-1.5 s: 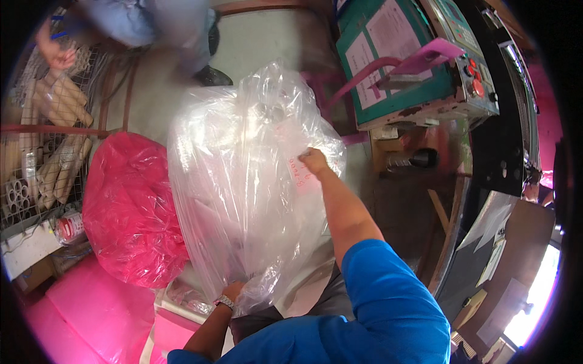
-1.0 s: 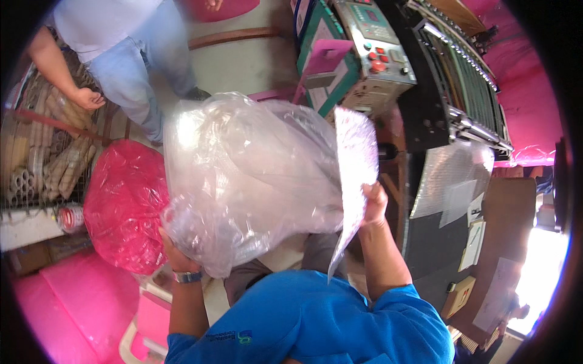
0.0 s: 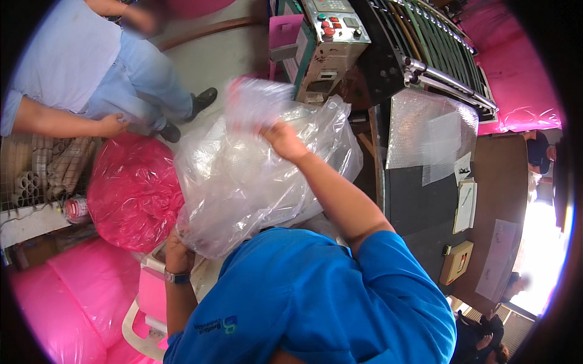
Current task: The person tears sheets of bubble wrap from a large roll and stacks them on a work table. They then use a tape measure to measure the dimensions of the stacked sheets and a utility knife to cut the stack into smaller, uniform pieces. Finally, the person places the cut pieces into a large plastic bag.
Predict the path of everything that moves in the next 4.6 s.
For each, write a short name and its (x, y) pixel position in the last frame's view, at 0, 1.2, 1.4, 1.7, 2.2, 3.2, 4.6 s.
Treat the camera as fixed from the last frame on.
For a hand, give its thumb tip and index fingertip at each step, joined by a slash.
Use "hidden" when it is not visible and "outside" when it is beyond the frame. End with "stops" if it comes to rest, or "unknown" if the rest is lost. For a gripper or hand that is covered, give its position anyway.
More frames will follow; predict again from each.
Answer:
large clear plastic bag: (260, 177) (293, 140) (307, 146) (329, 151) (330, 158) (272, 170) (299, 162)
bunch of bubble wrap sheets: hidden (446, 150) (446, 150) (449, 150) (451, 143) (406, 160) hidden
left hand: (188, 234)/(192, 223) (225, 205)/(218, 186) (268, 200)/(259, 177) (307, 210)/(297, 190) (311, 211)/(301, 192) (315, 215)/(302, 198) (259, 217)/(247, 202)
right hand: (261, 136)/(264, 132) (425, 180)/(420, 184) (435, 180)/(429, 188) (437, 163)/(434, 180) (448, 153)/(437, 171) (400, 188)/(399, 179) (348, 199)/(350, 189)

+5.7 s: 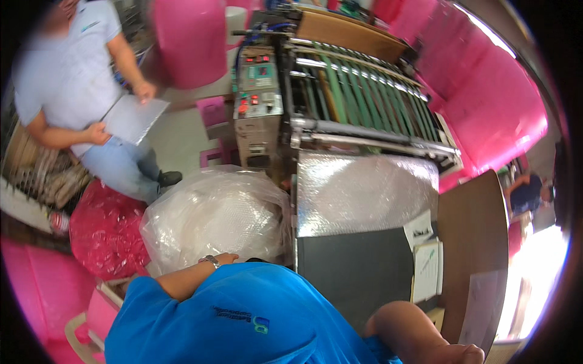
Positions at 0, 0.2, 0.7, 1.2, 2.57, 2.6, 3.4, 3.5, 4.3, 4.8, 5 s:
large clear plastic bag: (219, 218) (213, 219) (210, 222) (214, 220) (248, 221) (238, 207) stops
bubble wrap sheet: hidden hidden hidden hidden (365, 228) (364, 227) (343, 215) (336, 213) (311, 223) (265, 210) (249, 208)
left hand: (242, 266)/(240, 256) (244, 264)/(240, 254) (237, 265)/(234, 257) (233, 266)/(231, 260) (245, 255)/(240, 254) (256, 248)/(252, 247) (322, 221)/(328, 206) (317, 218)/(323, 204) (282, 192)/(285, 195) (251, 209)/(252, 200) (234, 211)/(234, 201)

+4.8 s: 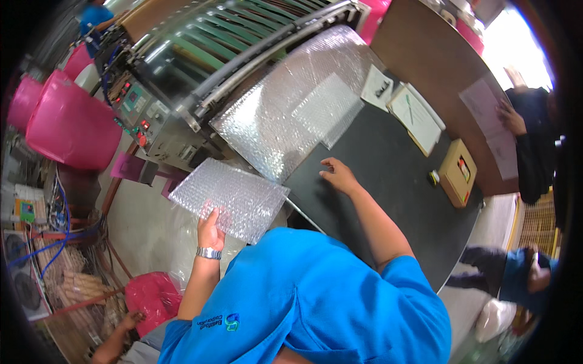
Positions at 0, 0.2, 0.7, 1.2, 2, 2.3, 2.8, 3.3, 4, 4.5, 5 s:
large clear plastic bag: (187, 241) (187, 241) (187, 241) (187, 241) (187, 241) (187, 241) (187, 241) (187, 241) (187, 241) (177, 234) (166, 217)
bubble wrap sheet: (230, 198) (216, 207) (199, 239) (190, 219) (198, 223) (200, 231) (202, 237) (206, 226) (177, 249) (201, 228) (189, 226)
bubble wrap sheet: (328, 109) (328, 109) (321, 117) (265, 169) hidden hidden hidden hidden hidden hidden hidden
bubble wrap sheet: hidden hidden hidden hidden (287, 65) (287, 65) (316, 109) (217, 229) (184, 247) (205, 228) hidden
left hand: (218, 210)/(213, 200) (208, 224)/(203, 216) (203, 253)/(194, 249) (204, 228)/(199, 221) (205, 236)/(199, 227) (201, 250)/(192, 245) (200, 260)/(191, 256) (230, 224)/(225, 218) (218, 253)/(215, 241) (201, 221)/(217, 225) (125, 237)/(124, 228)
right hand: (323, 175)/(325, 164) (323, 153)/(332, 130) (327, 150)/(326, 135) (291, 195)/(281, 186) (276, 189)/(268, 170) (320, 127)/(335, 130) (309, 148)/(314, 128) (269, 231)/(256, 233) (244, 228)/(247, 203) (267, 226)/(271, 207) (247, 233)/(253, 219)

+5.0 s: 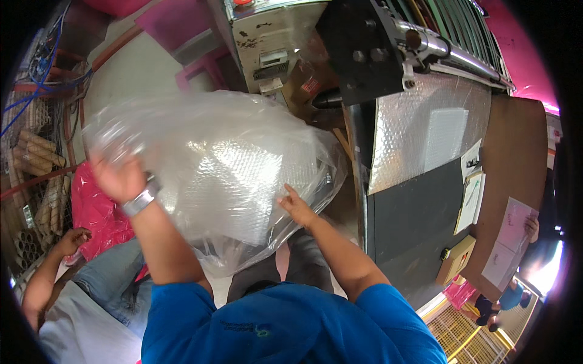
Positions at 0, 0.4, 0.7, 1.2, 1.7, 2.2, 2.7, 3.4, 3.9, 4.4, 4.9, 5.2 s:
large clear plastic bag: (219, 173) (225, 179) (243, 176) (252, 168) stops
bunch of bubble wrap sheets: (445, 136) (445, 136) (445, 136) (445, 136) (429, 146) (438, 149) (435, 111) (417, 146) (314, 163) (233, 177) (252, 152) (252, 152)
left hand: (102, 153)/(106, 136) (75, 152)/(87, 135) (125, 116)/(123, 107) (257, 242)/(253, 230) (260, 238)/(255, 226) (269, 234)/(260, 221) (260, 237)/(252, 227) (299, 217)/(287, 200) (308, 204)/(298, 185) (231, 200)/(221, 205) (260, 215)/(252, 210) (267, 221)/(256, 212)
right hand: (280, 202)/(290, 184) (317, 171)/(345, 150) (338, 179)/(356, 155) (407, 181)/(424, 177) (410, 167)/(420, 169) (427, 176)/(431, 170) (450, 148)/(440, 153) (434, 185)/(444, 166) (384, 216)/(390, 179) (351, 225)/(349, 203) (377, 210)/(386, 191) unknown

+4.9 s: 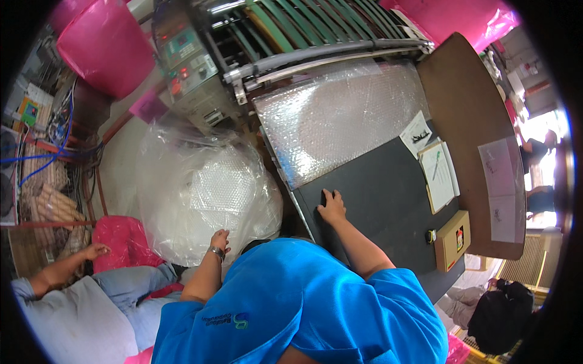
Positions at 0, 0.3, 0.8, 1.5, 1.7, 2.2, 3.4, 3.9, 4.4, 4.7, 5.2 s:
bubble wrap sheet: hidden (393, 118) (393, 118) (359, 154) (272, 182) (239, 200) (229, 191) (229, 191) hidden hidden hidden
bubble wrap sheet: hidden hidden hidden hidden hidden hidden (370, 128) (366, 137) (297, 166) (286, 143) (289, 121)
left hand: (228, 230)/(225, 230) (232, 234)/(227, 230) (236, 236)/(229, 229) (239, 237)/(233, 233) (231, 206)/(243, 207) (230, 220)/(231, 215) (226, 235)/(223, 233) (227, 238)/(223, 233) (270, 176)/(274, 164) (254, 176)/(252, 154) (240, 172)/(220, 148)

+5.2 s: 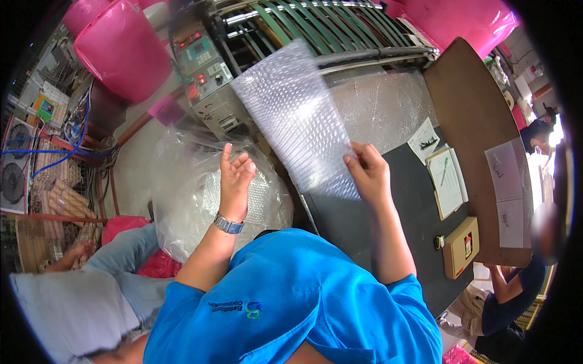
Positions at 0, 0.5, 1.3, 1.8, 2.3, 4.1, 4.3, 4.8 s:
bubble wrap sheet: (299, 123) (263, 137) (285, 157) (291, 169) (302, 179) (329, 220) (333, 219) (328, 196)
bubble wrap sheet: hidden (388, 145) (388, 145) (388, 145) (388, 145) (400, 267) (408, 296) (401, 256)
left hand: (252, 167)/(234, 146) (229, 163)/(223, 144) (219, 163)/(208, 150) (230, 167)/(235, 171) (249, 190)/(250, 182) (298, 193)/(300, 190) (305, 189)/(306, 187) (300, 175)/(303, 182)
right hand: (344, 163)/(342, 148) (329, 191)/(318, 176) (349, 161)/(347, 156) (352, 167)/(348, 170) (352, 180)/(348, 183) (404, 304)/(403, 301) (413, 327)/(415, 322) (418, 270)/(416, 270)

